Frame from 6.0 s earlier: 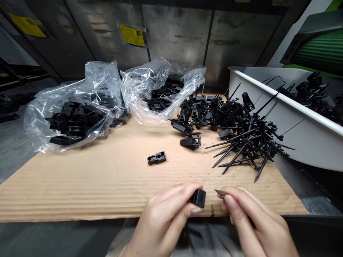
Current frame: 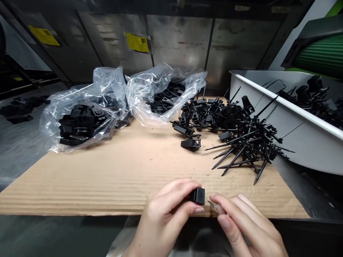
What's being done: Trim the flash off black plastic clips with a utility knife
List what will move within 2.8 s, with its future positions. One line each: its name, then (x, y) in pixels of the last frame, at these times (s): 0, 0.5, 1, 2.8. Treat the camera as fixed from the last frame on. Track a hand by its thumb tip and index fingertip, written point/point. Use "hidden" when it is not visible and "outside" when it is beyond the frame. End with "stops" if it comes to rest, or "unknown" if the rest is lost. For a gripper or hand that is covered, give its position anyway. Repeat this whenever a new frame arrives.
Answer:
utility knife: hidden hidden (209, 208) (226, 205)
black plastic buckle clip: (198, 196) (199, 199) (198, 201) (190, 186)
left hand: (198, 202)/(209, 194) (195, 200)/(208, 193) (194, 202)/(207, 193) (185, 190)/(188, 185)

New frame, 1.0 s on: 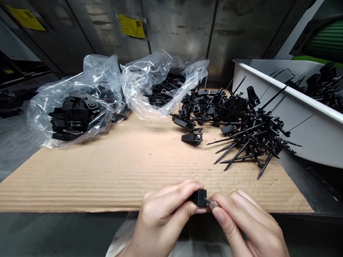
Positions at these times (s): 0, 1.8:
utility knife: (211, 203) (228, 201)
black plastic buckle clip: (199, 198) (191, 182)
left hand: (194, 198)/(209, 190) (185, 188)/(188, 181)
right hand: (217, 213)/(207, 204) (234, 212)/(223, 206)

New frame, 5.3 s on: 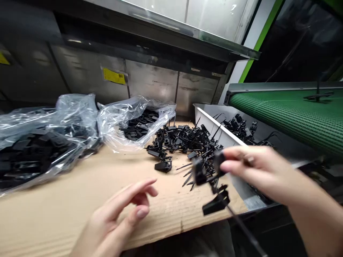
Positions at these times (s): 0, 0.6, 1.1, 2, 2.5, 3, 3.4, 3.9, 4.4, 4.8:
utility knife: (248, 160) (176, 224) (195, 202) (227, 186) (180, 208) (182, 198) (187, 206) (180, 208) (182, 215) (184, 210)
black plastic sprue: (225, 202) (167, 207) (176, 193) hidden hidden hidden hidden hidden hidden hidden
black plastic buckle clip: (199, 171) (152, 210) (124, 201) (122, 205) stops
black plastic buckle clip: (219, 163) (156, 187) (139, 188) stops
long tapered black plastic clip: (215, 205) (167, 234) (165, 217) (170, 208) (168, 210) (167, 210) (166, 210) (169, 210) stops
left hand: (154, 201)/(158, 179) (154, 184)/(159, 181) (136, 185)/(135, 181) (164, 211)/(172, 208) (164, 214)/(170, 217) unknown
right hand: (220, 164)/(222, 169) (175, 220)/(161, 224) (185, 201)/(176, 200) (210, 184)/(210, 161) (191, 208)/(182, 212) (190, 202)/(184, 204) (200, 217)/(186, 202) (187, 211)/(177, 206) (190, 217)/(181, 209) (188, 217)/(178, 208)

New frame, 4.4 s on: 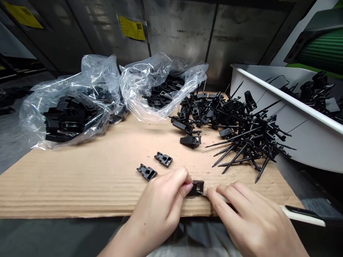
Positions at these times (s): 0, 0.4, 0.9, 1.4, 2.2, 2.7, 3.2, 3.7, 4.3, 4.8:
utility knife: (211, 197) (215, 193) (258, 227) (236, 213) (214, 198) (219, 190) (214, 217) (216, 208) (215, 199) (215, 198)
long tapered black plastic clip: (196, 188) (196, 189) (219, 192) (193, 188) (200, 190) (206, 215) (201, 208) (201, 204) (200, 203) (189, 196)
left hand: (187, 183)/(189, 197) (187, 182)/(188, 200) (207, 192)/(207, 180) (194, 186)/(202, 182) (191, 192)/(207, 188) (199, 203)/(211, 227) (196, 198)/(208, 218) (193, 198)/(207, 208) (196, 203)/(208, 210) (194, 196)/(204, 194)
right hand: (223, 203)/(210, 190) (221, 203)/(206, 188) (234, 213)/(229, 216) unknown

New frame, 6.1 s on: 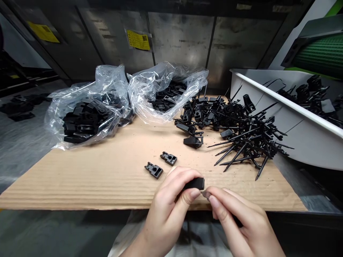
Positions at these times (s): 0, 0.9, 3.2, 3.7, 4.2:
utility knife: (206, 194) (232, 194) (224, 190) (210, 194) (227, 189)
black plastic buckle clip: (154, 170) (154, 170) (199, 193) (202, 193) (203, 191)
long tapered black plastic clip: (195, 184) (204, 192) hidden hidden hidden
left hand: (194, 189)/(204, 184) (209, 197)/(219, 188) (200, 200)/(208, 189) (196, 201)/(209, 186) (199, 199)/(213, 186)
right hand: (216, 201)/(205, 203) (215, 191)/(214, 201) (229, 200)/(221, 188) (215, 196)/(209, 209) (217, 193)/(212, 193)

